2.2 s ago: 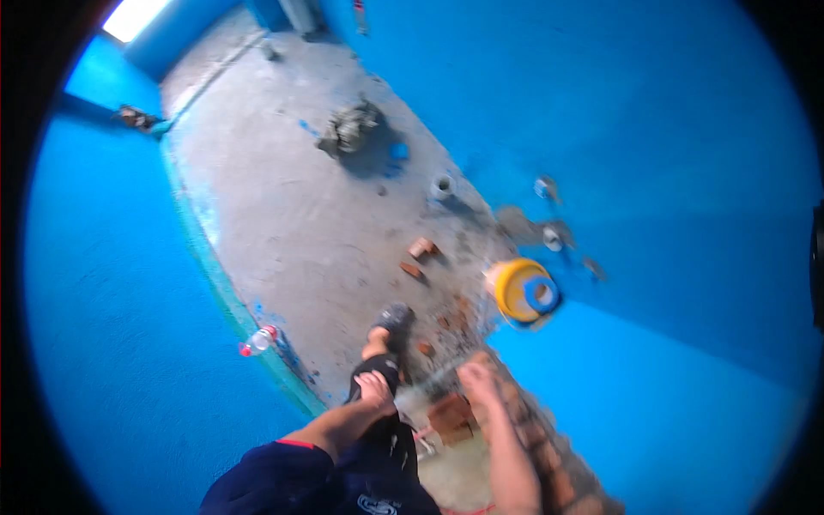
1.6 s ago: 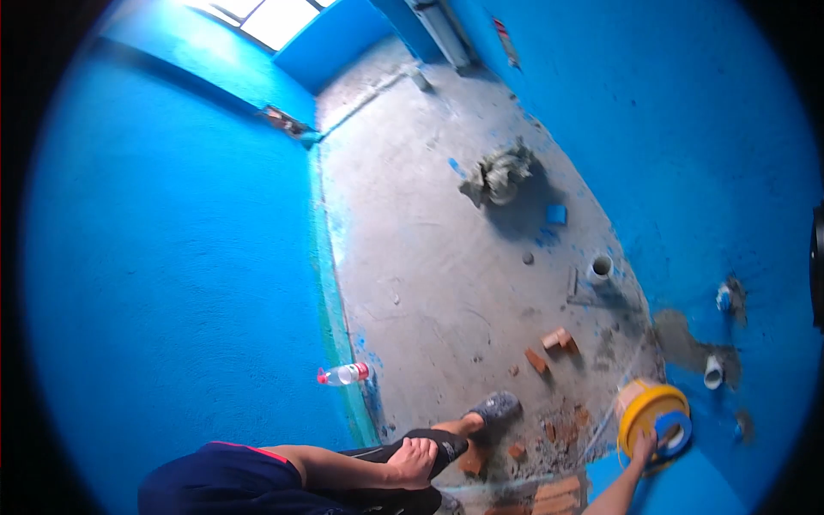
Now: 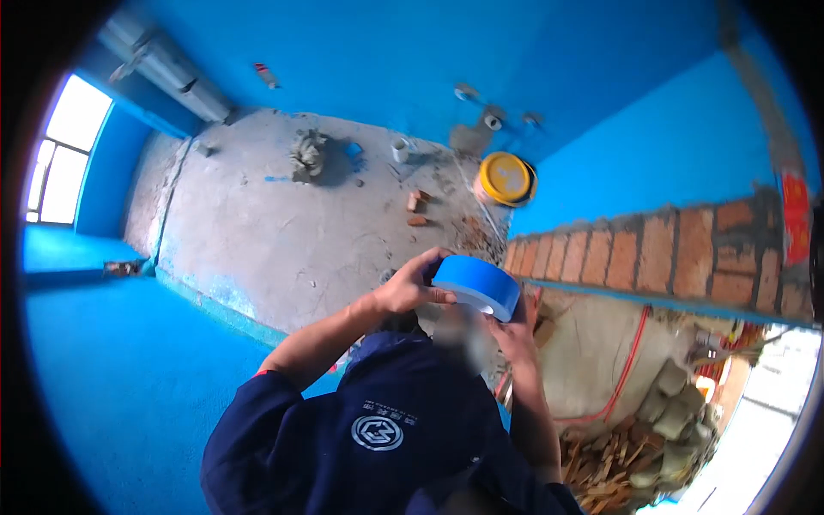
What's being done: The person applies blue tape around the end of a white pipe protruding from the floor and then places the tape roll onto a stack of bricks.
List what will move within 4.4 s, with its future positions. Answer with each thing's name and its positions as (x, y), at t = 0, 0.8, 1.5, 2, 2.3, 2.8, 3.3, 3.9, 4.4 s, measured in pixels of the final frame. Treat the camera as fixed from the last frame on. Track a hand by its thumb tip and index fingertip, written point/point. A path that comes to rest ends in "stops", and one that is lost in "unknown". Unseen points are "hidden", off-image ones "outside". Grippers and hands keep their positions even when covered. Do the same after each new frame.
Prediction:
roll of blue tape: (475, 287) (205, 198) (141, 198) (122, 189) (127, 167) (139, 145) (200, 150) (220, 153) (219, 154)
left hand: (455, 300)/(460, 266) (220, 241)/(219, 241) (176, 245)/(174, 247) (133, 231)/(134, 229) (143, 197)/(146, 199) (158, 163)/(157, 164) (191, 150)/(190, 152) (204, 148)/(204, 149) (207, 157)/(204, 162)
right hand: (485, 310)/(509, 276) (257, 227)/(249, 212) (175, 219)/(183, 222) (134, 220)/(148, 212) (136, 198)/(149, 193) (149, 159)/(161, 158) (208, 151)/(219, 151) (227, 149)/(236, 152) (226, 154)/(232, 150)

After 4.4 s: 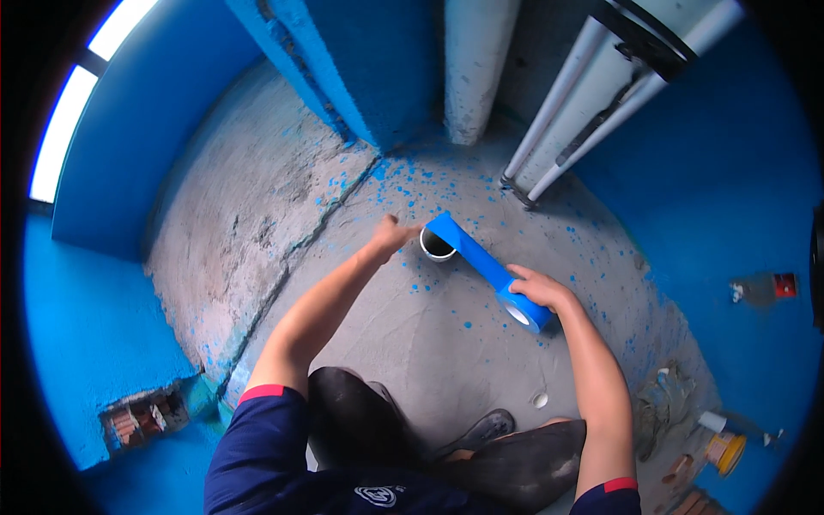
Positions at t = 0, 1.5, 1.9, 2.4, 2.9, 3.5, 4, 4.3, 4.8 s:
roll of blue tape: (523, 308) (504, 303) (513, 335) (519, 398) (510, 398) (508, 397) (502, 359) (494, 362) (499, 379)
left hand: (421, 226)/(397, 222) (465, 238)/(462, 236) (467, 237)/(465, 237) (503, 280)/(514, 259) (478, 271)/(486, 246) (420, 174)/(442, 193) (494, 330)/(486, 313) (476, 304)/(482, 304) (496, 354)/(497, 355)
right hand: (512, 288)/(512, 266) (492, 282)/(493, 276) (506, 318)/(508, 314) (521, 380)/(524, 372) (513, 379)/(514, 372) (518, 379)/(517, 373) (497, 349)/(500, 331) (488, 362)/(490, 344) (522, 387)/(518, 374)

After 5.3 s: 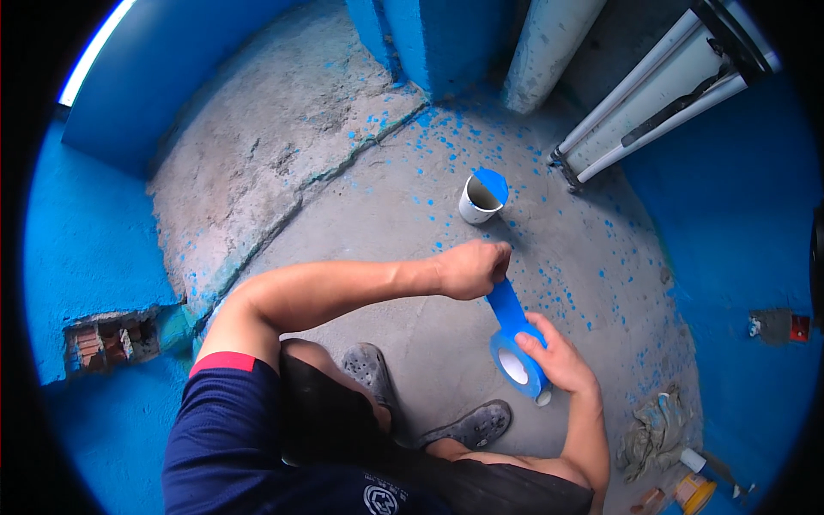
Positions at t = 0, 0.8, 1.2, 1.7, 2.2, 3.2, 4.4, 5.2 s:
roll of blue tape: (520, 362) (515, 259) (512, 250) (508, 252) (505, 249) (506, 254) (499, 258) (483, 252)
left hand: (493, 283)/(495, 279) (467, 173)/(461, 173) (467, 175)/(454, 169) (469, 180)/(462, 181) (470, 172)/(465, 169) (481, 228)/(514, 208) (477, 222)/(509, 204) (464, 212)/(491, 196)
right hand: (523, 337)/(529, 315) (499, 212)/(509, 227) (494, 205)/(506, 222) (494, 208)/(506, 224) (494, 208)/(505, 221) (510, 220)/(508, 213) (506, 209)/(503, 202) (481, 201)/(478, 199)

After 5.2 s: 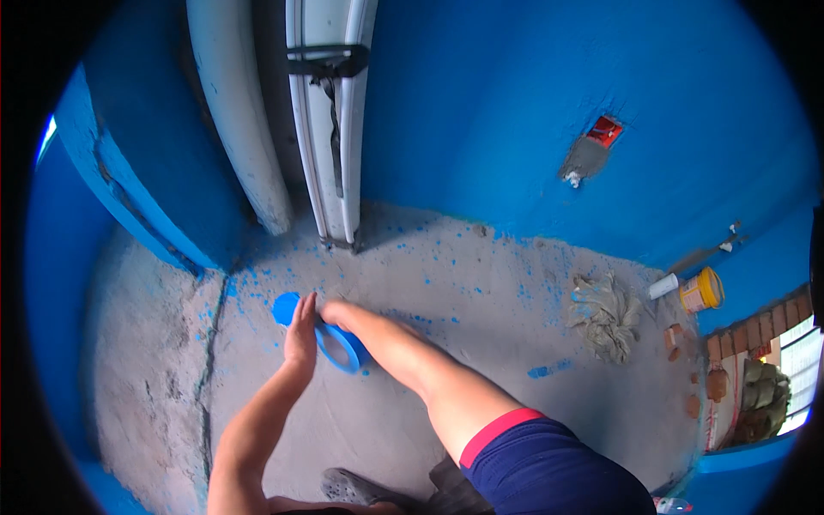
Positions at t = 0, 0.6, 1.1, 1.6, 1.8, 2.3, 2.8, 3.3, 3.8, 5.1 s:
roll of blue tape: (340, 345) (415, 429) (421, 419) (422, 418) (417, 416) (415, 413) (431, 397) outside outside (719, 499)
left hand: (300, 331)/(307, 305) (335, 382)/(342, 358) (313, 384)/(307, 352) (301, 372)/(301, 347) (279, 344)/(263, 314) (317, 381)/(291, 356) (299, 333)/(260, 297) (332, 344)/(320, 309) outside/(561, 500) (721, 385)/(713, 382)
right hand: (307, 314)/(306, 314) (388, 405)/(387, 413) (394, 406)/(395, 414) (395, 406)/(397, 413) (390, 408)/(393, 415) (389, 408)/(392, 414) (402, 387)/(400, 394) outside outside (726, 493)/(715, 504)

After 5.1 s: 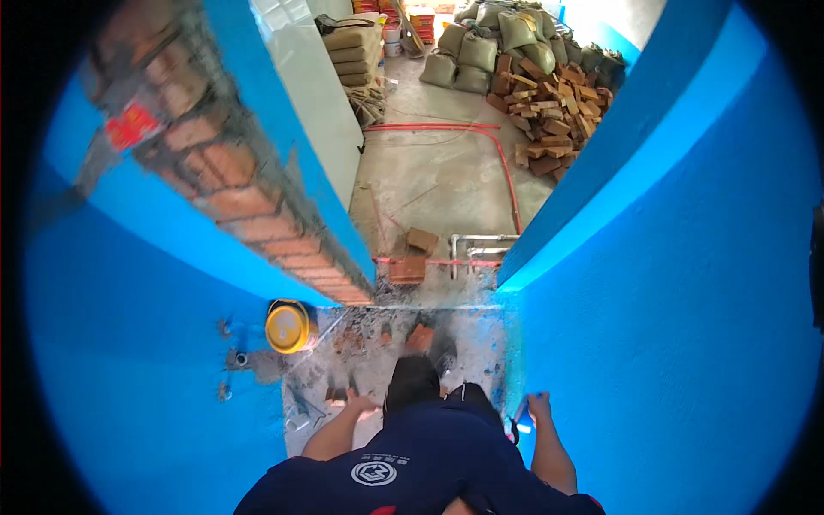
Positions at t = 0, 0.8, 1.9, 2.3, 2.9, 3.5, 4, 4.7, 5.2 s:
roll of blue tape: (523, 416) (522, 202) (628, 210) (655, 238) (711, 224) (738, 236) (746, 271) (767, 304) (776, 312)
left hand: (379, 405)/(375, 407) (414, 185)/(413, 186) (590, 150)/(585, 152) (669, 157)/(666, 158) (677, 163)/(674, 162) (724, 184)/(723, 184) (750, 252)/(749, 252) (764, 308)/(763, 309) (775, 311)/(775, 309)
right hand: (528, 393)/(537, 393) (525, 187)/(533, 196) (638, 208)/(637, 220) (660, 232)/(656, 243) (714, 219)/(712, 226) (742, 237)/(740, 243) (750, 278)/(748, 282) (772, 303)/(770, 306) (779, 311)/(776, 318)

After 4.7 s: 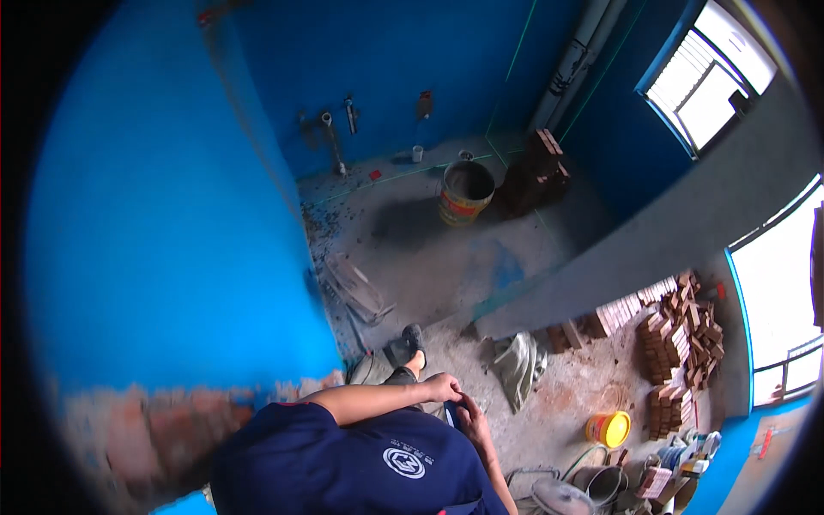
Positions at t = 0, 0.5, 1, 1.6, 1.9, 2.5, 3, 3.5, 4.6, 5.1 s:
roll of blue tape: (455, 412) (443, 263) (448, 161) (419, 142) (423, 153) (425, 174) (428, 178) stops
left hand: (460, 399)/(458, 394) (432, 249)/(426, 247) (432, 155)/(429, 154) (396, 117)/(395, 115) (401, 133)/(399, 132) (419, 143)/(418, 141) (420, 150)/(420, 148) (421, 150)/(420, 150) (423, 163)/(426, 152) (426, 162)/(427, 162)
right hand: (460, 409)/(459, 395) (440, 248)/(451, 238) (446, 165)/(447, 152) (416, 133)/(420, 147) (418, 144)/(421, 154) (425, 165)/(426, 172) (430, 168)/(430, 177) stops

